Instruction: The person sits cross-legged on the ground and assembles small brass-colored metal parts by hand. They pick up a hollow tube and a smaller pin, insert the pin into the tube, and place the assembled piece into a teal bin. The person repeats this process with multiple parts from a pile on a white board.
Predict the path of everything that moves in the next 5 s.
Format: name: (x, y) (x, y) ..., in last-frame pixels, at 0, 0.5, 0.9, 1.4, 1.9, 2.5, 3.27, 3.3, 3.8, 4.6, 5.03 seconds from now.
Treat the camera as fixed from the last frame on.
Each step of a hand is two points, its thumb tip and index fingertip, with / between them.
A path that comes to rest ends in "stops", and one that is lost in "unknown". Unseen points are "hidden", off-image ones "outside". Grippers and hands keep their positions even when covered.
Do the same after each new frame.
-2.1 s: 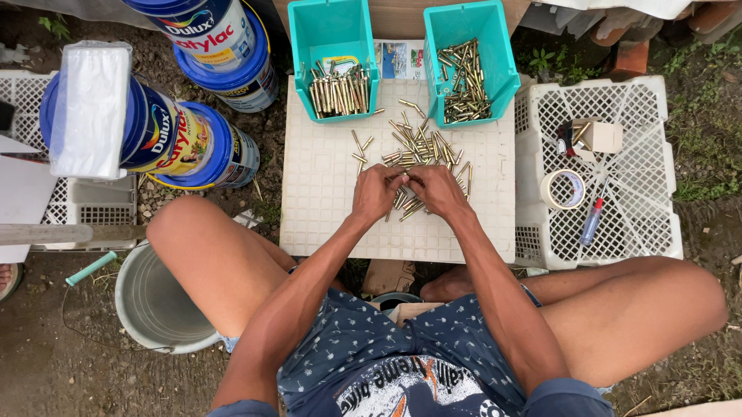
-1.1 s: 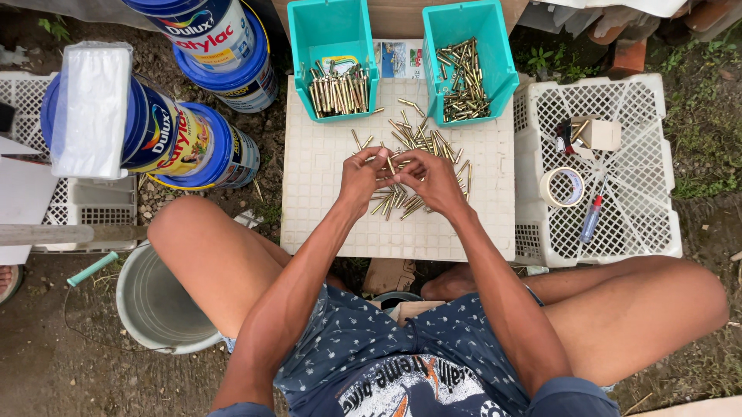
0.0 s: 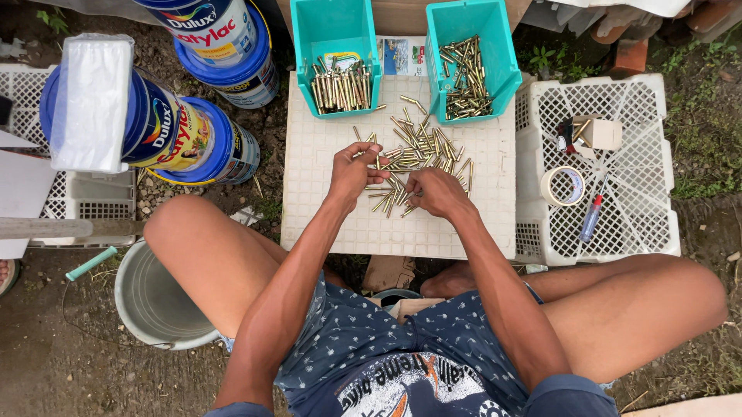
brass pin: (378, 162) (378, 161) (372, 158) (371, 159) (382, 162) (392, 172) (387, 174) stops
left hand: (377, 148)/(381, 149) (377, 149)/(381, 149) (372, 146)/(377, 147) (371, 148)/(375, 148) (383, 150)/(386, 150) (393, 161)/(395, 161) (390, 162)/(392, 161) (390, 162)/(391, 161) (384, 164)/(386, 164) (389, 166)/(389, 165) (393, 171)/(392, 167)
right hand: (412, 203)/(410, 193) (412, 190)/(409, 187) (414, 187)/(409, 185) (469, 183)/(463, 177) (475, 197)/(466, 193) (478, 196)/(478, 198) (475, 160)/(470, 153) (476, 159)/(470, 150) (452, 163)/(455, 163) (445, 174)/(440, 166) (441, 179)/(441, 170)

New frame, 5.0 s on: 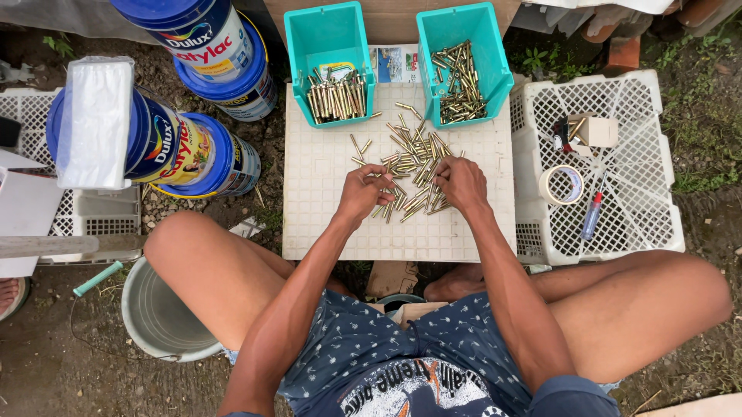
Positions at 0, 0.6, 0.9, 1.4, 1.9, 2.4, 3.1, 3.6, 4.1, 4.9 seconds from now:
left hand: (390, 177)/(389, 173) (400, 193)/(400, 185) (403, 193)/(402, 185) (399, 181)/(397, 176) (394, 180)/(391, 176) (394, 179)/(391, 176) (391, 181)/(389, 177) (387, 182)/(384, 178) (387, 184)/(384, 180) (395, 186)/(394, 181)
right hand: (439, 183)/(438, 174) (406, 172)/(407, 162) (409, 174)/(409, 163) (424, 163)/(426, 157) (437, 185)/(432, 181) (448, 175)/(442, 173) (433, 166)/(427, 164) (425, 161)/(420, 156) (423, 162)/(418, 160) (419, 167)/(414, 156)

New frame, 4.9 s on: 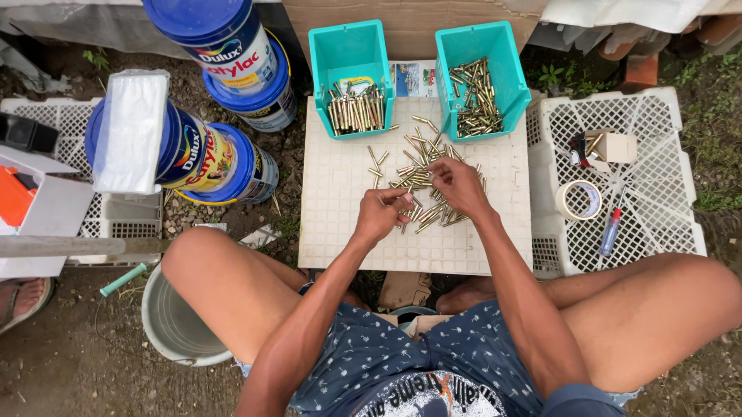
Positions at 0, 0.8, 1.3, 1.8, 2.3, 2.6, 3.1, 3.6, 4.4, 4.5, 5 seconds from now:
brass pin: (405, 197) (403, 202) (398, 199) (395, 200) (396, 198) (393, 195) (397, 180) (397, 185) (391, 178) stops
brass tube: (430, 175) (413, 196) (409, 195) (407, 196) (409, 194) (409, 191) (411, 178) (408, 189) (409, 182) stops
left hand: (411, 197)/(410, 193) (405, 204)/(406, 194) (396, 208)/(405, 193) (392, 208)/(402, 194) (391, 204)/(403, 194) (391, 201)/(402, 189) (395, 179)/(401, 183) (394, 176)/(402, 192) (386, 169)/(394, 186) stops
right hand: (435, 179)/(430, 168) (418, 201)/(415, 188) (418, 198)/(415, 185) (416, 196)/(414, 185) (412, 182)/(421, 198) (416, 198)/(412, 186) (424, 171)/(426, 183) (414, 196)/(427, 194) (407, 189)/(422, 188) (412, 191)/(424, 200) (415, 183)/(414, 221)

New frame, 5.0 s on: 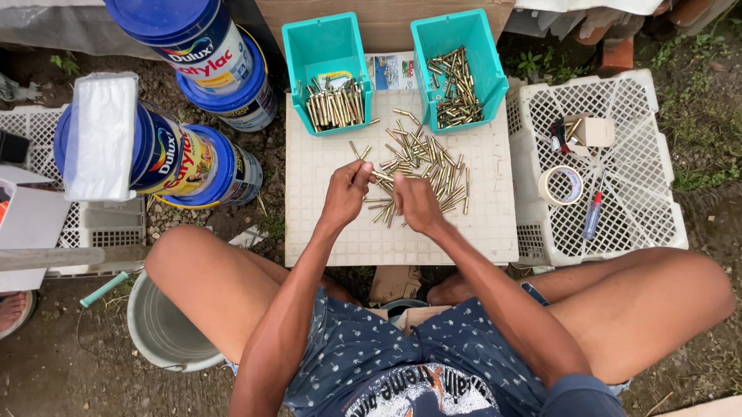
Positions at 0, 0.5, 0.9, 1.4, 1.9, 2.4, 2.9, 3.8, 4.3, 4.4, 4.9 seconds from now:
brass pin: (373, 173) (371, 170) (372, 169) (372, 169) (383, 175) (387, 182) (390, 185) hidden hidden hidden hidden
brass tube: (386, 177) (387, 175) (386, 171) (385, 171) (396, 173) (397, 180) (401, 181) (354, 145) (374, 135) (374, 136) (366, 133)
left hand: (369, 164)/(377, 183) (367, 161)/(374, 179) (369, 161)/(376, 178) (368, 160)/(376, 177) (383, 177)/(380, 181) (386, 188)/(379, 191) (394, 191)/(382, 194) (355, 136)/(336, 140) (360, 141)/(360, 140) (365, 145)/(360, 146) (371, 138)/(369, 137)
right hand: (397, 175)/(399, 214) (395, 163)/(404, 194) (400, 159)/(405, 195) (400, 159)/(403, 194) (405, 156)/(413, 184) (406, 166)/(415, 191) (404, 166)/(417, 186) (422, 141)/(419, 164) (415, 148)/(414, 166) stops

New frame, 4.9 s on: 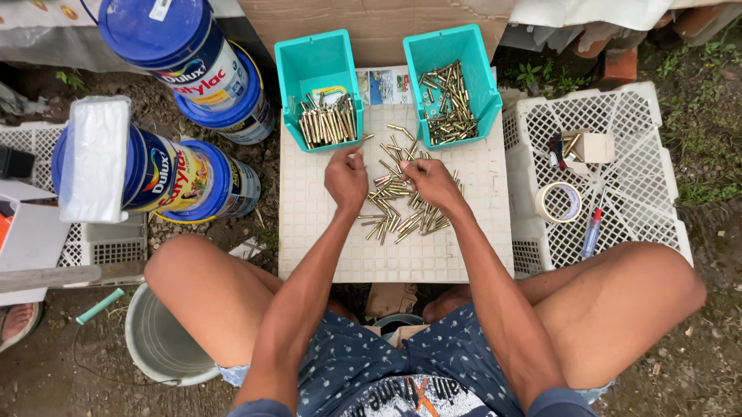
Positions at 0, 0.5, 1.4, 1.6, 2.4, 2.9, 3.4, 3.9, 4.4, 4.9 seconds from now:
brass tube: (356, 149) (333, 142) hidden hidden hidden hidden hidden hidden hidden hidden
brass pin: hidden hidden hidden hidden (352, 203) (357, 200) (364, 197) (369, 194) stops
left hand: (361, 154)/(359, 153) (346, 136)/(342, 142) (359, 184)/(363, 176) (382, 204)/(382, 200) (352, 207)/(351, 204) (357, 201)/(357, 198) (363, 203)/(364, 199) (366, 198)/(368, 194) stops
right hand: (404, 166)/(402, 182) (400, 170)/(400, 183) (410, 176)/(410, 182) (414, 189)/(413, 187) (403, 199)/(402, 193) (390, 207)/(389, 204) (397, 217)/(396, 213) (413, 181)/(402, 177) (399, 192)/(393, 178) (399, 195)/(397, 177)

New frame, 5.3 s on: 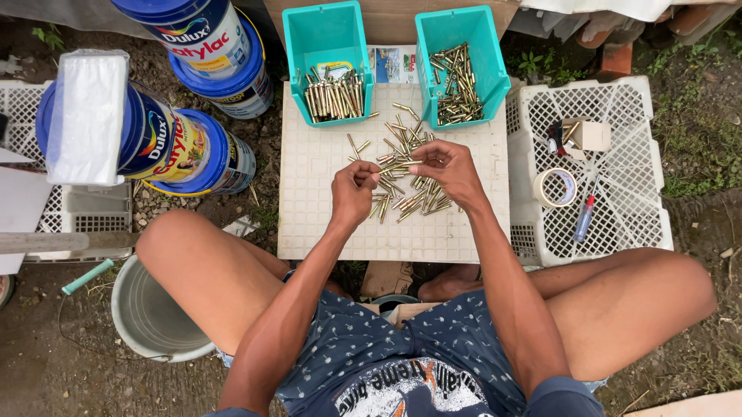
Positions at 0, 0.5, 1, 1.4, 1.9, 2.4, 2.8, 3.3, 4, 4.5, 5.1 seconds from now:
brass pin: (380, 173) (380, 173) (385, 176) (395, 184) (376, 173) (381, 174) (383, 176) (387, 180) (380, 179) (373, 178) (373, 177)
brass tube: (410, 163) (418, 162) (397, 175) (400, 180) hidden hidden hidden hidden hidden hidden hidden
brass tube: hidden hidden hidden hidden hidden hidden (407, 156) (391, 172) hidden hidden hidden
left hand: (376, 177)/(379, 172) (376, 177)/(379, 173) (391, 182)/(390, 171) (398, 191)/(398, 184) (379, 175)/(380, 171) (383, 180)/(381, 175) (385, 182)/(385, 177) (390, 184)/(390, 176) (375, 177)/(381, 179) (365, 178)/(372, 179) (368, 174)/(374, 179)
right hand: (408, 172)/(412, 153) (409, 168)/(410, 148) (401, 170)/(405, 172) (391, 171)/(397, 178) (395, 196)/(393, 193) (408, 191)/(408, 182) (408, 155)/(410, 143) (396, 169)/(401, 155) (431, 165)/(429, 159) (416, 174)/(416, 170) (417, 168)/(415, 160)

